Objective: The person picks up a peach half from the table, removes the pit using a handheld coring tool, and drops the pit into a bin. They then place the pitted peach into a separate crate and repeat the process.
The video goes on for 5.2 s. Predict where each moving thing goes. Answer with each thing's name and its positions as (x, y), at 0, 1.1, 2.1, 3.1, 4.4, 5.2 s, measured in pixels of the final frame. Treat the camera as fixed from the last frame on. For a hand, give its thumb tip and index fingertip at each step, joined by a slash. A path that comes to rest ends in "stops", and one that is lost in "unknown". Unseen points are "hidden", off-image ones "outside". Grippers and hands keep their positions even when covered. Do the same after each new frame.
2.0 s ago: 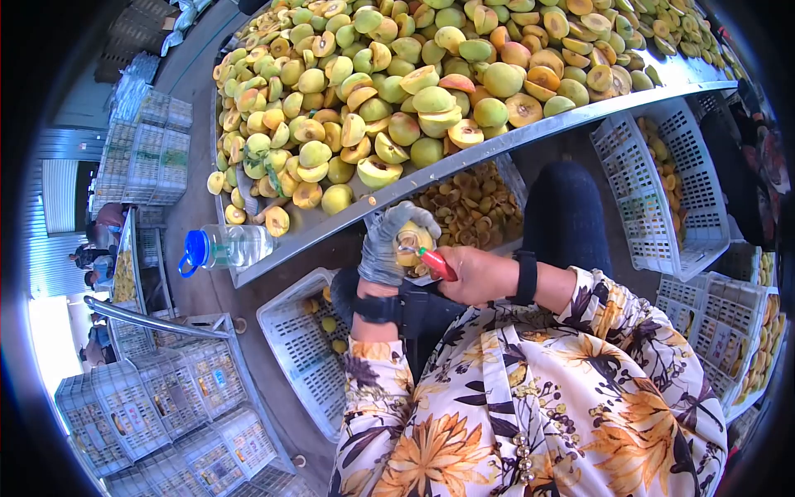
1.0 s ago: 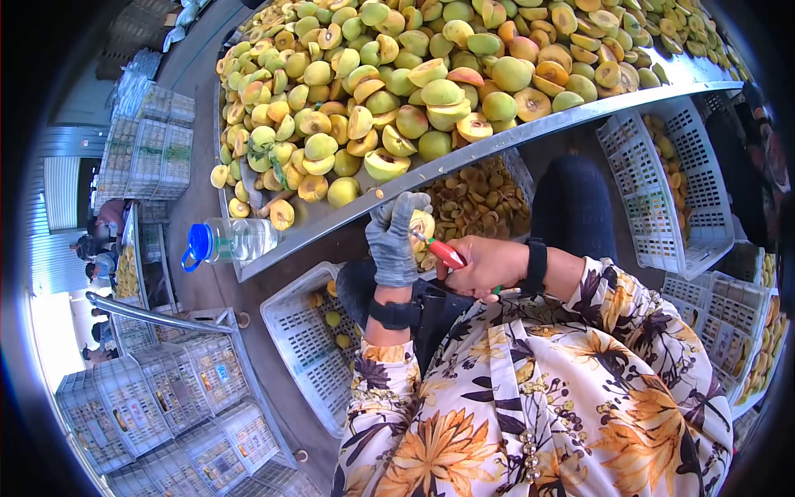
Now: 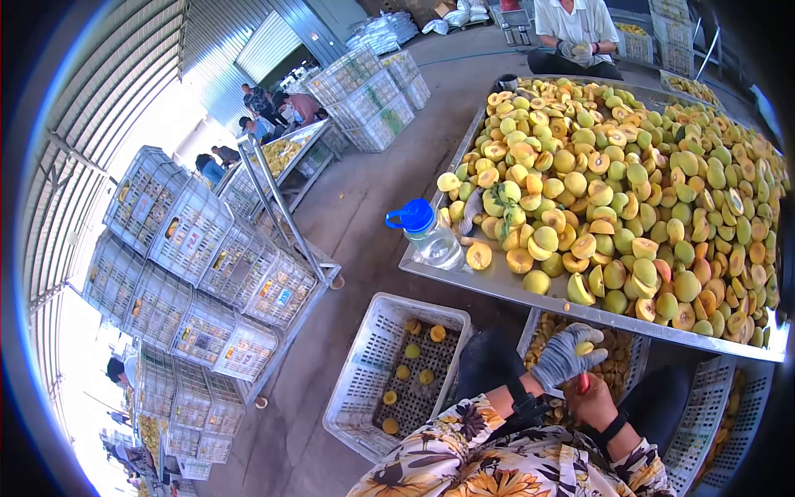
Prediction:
red-handled coring tool: (584, 380) (583, 383) (583, 392) (584, 398) (583, 382) (597, 360)
peach half: (584, 349) (587, 358) (582, 372) (589, 369) (586, 363) (562, 343)
left hand: (599, 348)/(597, 336) (588, 361)/(603, 350) (593, 343)/(598, 352) (602, 361)/(603, 361) (594, 333)/(601, 346) (555, 313)/(566, 318)
right hand: (568, 394)/(573, 390) (570, 400)/(569, 406) (568, 412)/(564, 411) (568, 415)/(563, 415) (573, 400)/(576, 401) (592, 373)/(599, 366)

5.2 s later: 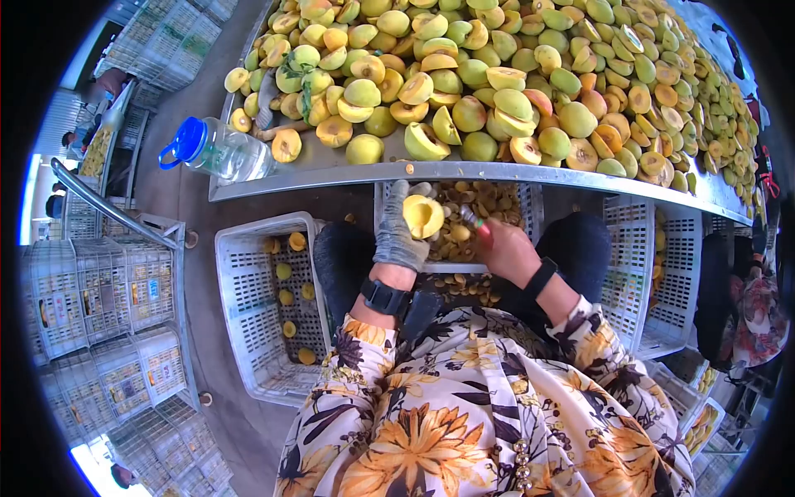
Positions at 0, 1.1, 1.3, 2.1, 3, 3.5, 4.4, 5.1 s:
red-handled coring tool: (478, 225) (497, 233) (474, 193) (457, 252) (456, 240) (495, 230) (469, 251) (469, 263)
peach half: (422, 216) (301, 252) (284, 258) stops
peach half: (334, 132) (345, 129) (428, 179) (427, 220) (434, 217) (455, 261) (448, 232) (464, 237)
left hand: (396, 183)/(415, 185) (369, 145)/(332, 107) (440, 205)/(414, 140) (402, 201)/(417, 190) (405, 188)/(422, 184) (455, 203)/(476, 219) (427, 199)/(432, 188) (455, 188)/(474, 206)
right hand: (476, 243)/(484, 231) (482, 253)/(494, 219) (460, 214)/(467, 187) (448, 273)/(459, 243) (463, 262)/(469, 245) (475, 256)/(490, 223) (472, 267)/(479, 254) (472, 281)/(479, 269)

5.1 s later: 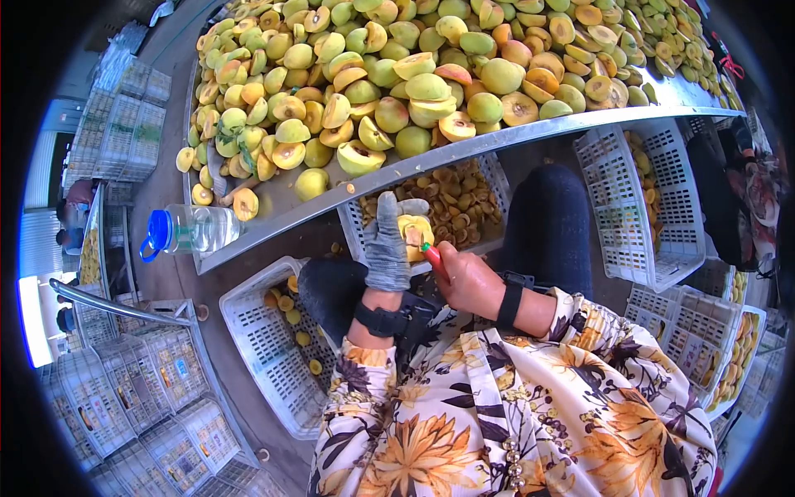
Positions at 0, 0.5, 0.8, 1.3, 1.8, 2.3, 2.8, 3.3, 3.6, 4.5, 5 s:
red-handled coring tool: (432, 257) (420, 248) (421, 247) (413, 251) (406, 249) (411, 268) (411, 266) (410, 264) (415, 259) (401, 266) (400, 277)
peach half: (414, 236) (398, 230) (402, 225) (397, 229) (386, 228) (390, 247) (393, 246) (395, 237) (394, 241) (385, 246) (382, 257)
left hand: (385, 194)/(416, 202) (366, 206)/(387, 197) (371, 196)/(391, 189) (382, 190)/(396, 193) (363, 193)/(387, 197) (377, 209)/(401, 218) (373, 213)/(394, 217) (374, 205)/(388, 204) (375, 207)/(396, 208) (370, 210)/(391, 219) (369, 227)/(382, 230)
right hand: (441, 274)/(444, 260) (424, 270)/(425, 255) (424, 271)/(426, 253) (425, 271)/(425, 255) (417, 270)/(416, 255) (422, 289)/(421, 272) (425, 287)/(423, 272) (416, 297)/(414, 279) (424, 274)/(424, 259) (403, 295)/(402, 288) (407, 303)/(401, 297)

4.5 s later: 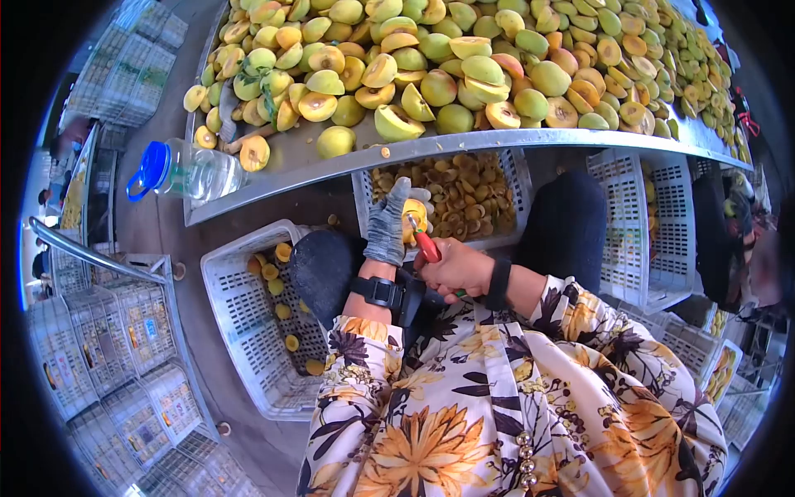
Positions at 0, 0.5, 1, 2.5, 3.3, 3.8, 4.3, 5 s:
red-handled coring tool: (425, 245) (423, 256) (419, 251) (408, 245) (475, 208) (506, 200) (453, 205) (461, 228)
peach half: (414, 220) (414, 223) (431, 209) (433, 203) (296, 275) (293, 272) stops
peach half: (335, 142) (335, 142) (335, 142) (335, 142) (335, 142) (344, 133) (386, 184) (446, 194)
peach pit: hidden hidden hidden hidden hidden hidden (388, 185) (454, 195)
left hand: (404, 179)/(422, 193) (400, 197)/(411, 203) (391, 188)/(417, 200) (360, 185)/(401, 195) (244, 268)/(274, 259) (357, 134)/(329, 124) (332, 162)/(388, 148) (444, 188)/(427, 157)
right hand: (423, 276)/(421, 268) (427, 285)/(421, 277) (420, 287)/(416, 279) (408, 275)/(410, 271) (465, 228)/(478, 221) (498, 223)/(495, 200) (456, 224)/(463, 207) (458, 256)/(464, 241)

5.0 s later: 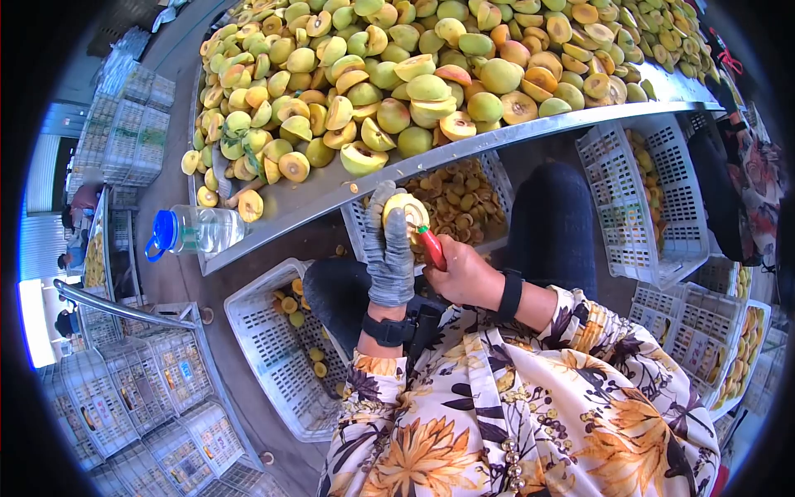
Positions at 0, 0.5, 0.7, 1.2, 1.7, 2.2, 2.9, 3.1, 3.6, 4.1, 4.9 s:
red-handled coring tool: (430, 245) (402, 262) (400, 260) (399, 256) (395, 256) (385, 261) (388, 265) (388, 276) (387, 264) (377, 271) (424, 231)
peach half: (406, 217) (378, 243) (380, 235) (374, 242) (379, 241) (376, 240) (371, 247) (377, 246) (374, 246) (367, 248) (303, 294)
peach pit: (411, 217) (374, 244) (375, 239) (371, 244) hidden hidden (365, 251) (366, 250) (368, 249) (360, 252) (404, 216)
left hand: (397, 214)/(383, 188) (350, 216)/(370, 210) (349, 215)/(364, 204) (345, 223)/(364, 216) (357, 217)/(367, 215) (356, 220)/(365, 217) (354, 221)/(367, 218) (364, 225)/(368, 219) (346, 223)/(369, 220) (333, 224)/(366, 219) (261, 289)/(289, 266)
right hand: (431, 271)/(436, 256) (413, 281)/(412, 270) (409, 295)/(406, 286) (405, 271)/(409, 250) (402, 267)/(401, 254) (391, 291)/(395, 286) (400, 280)/(399, 274) (392, 306)/(393, 303) (396, 292)/(397, 288) (382, 303)/(377, 300) (423, 258)/(435, 247)

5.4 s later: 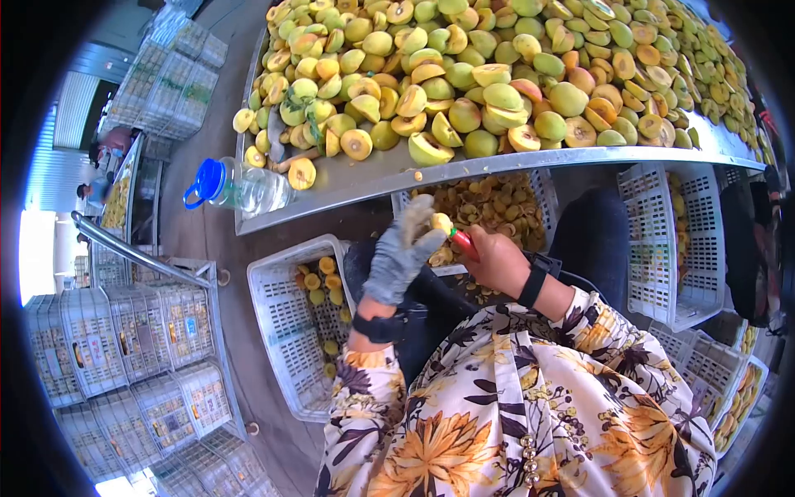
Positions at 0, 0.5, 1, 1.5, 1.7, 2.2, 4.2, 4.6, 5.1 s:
red-handled coring tool: (461, 241) (496, 209) (504, 217) (479, 198) (491, 192) (463, 238) (499, 242) (478, 252) (475, 204)
peach half: (355, 144) (355, 144) (340, 125) (451, 208) (452, 203) (439, 216) (339, 269) hidden hidden
peach half: (302, 174) (302, 174) (302, 174) (302, 174) (302, 174) (302, 174) (302, 174) (303, 170) (424, 200)
left hand: (438, 232)/(428, 203) (431, 183)/(412, 158) (357, 152)/(351, 129) (438, 197)/(441, 197) (422, 212)/(444, 192) (403, 200)/(426, 187) (339, 250)/(332, 245) (314, 174)/(291, 159) (436, 221)/(414, 161)
right hand: (466, 261)/(474, 242) (499, 222)/(509, 217) (504, 233)/(514, 224) (454, 219)/(470, 182) (470, 205)/(468, 207) (460, 257)/(470, 243) (499, 249)/(497, 239) (477, 262)/(481, 257) (460, 222)/(465, 210)

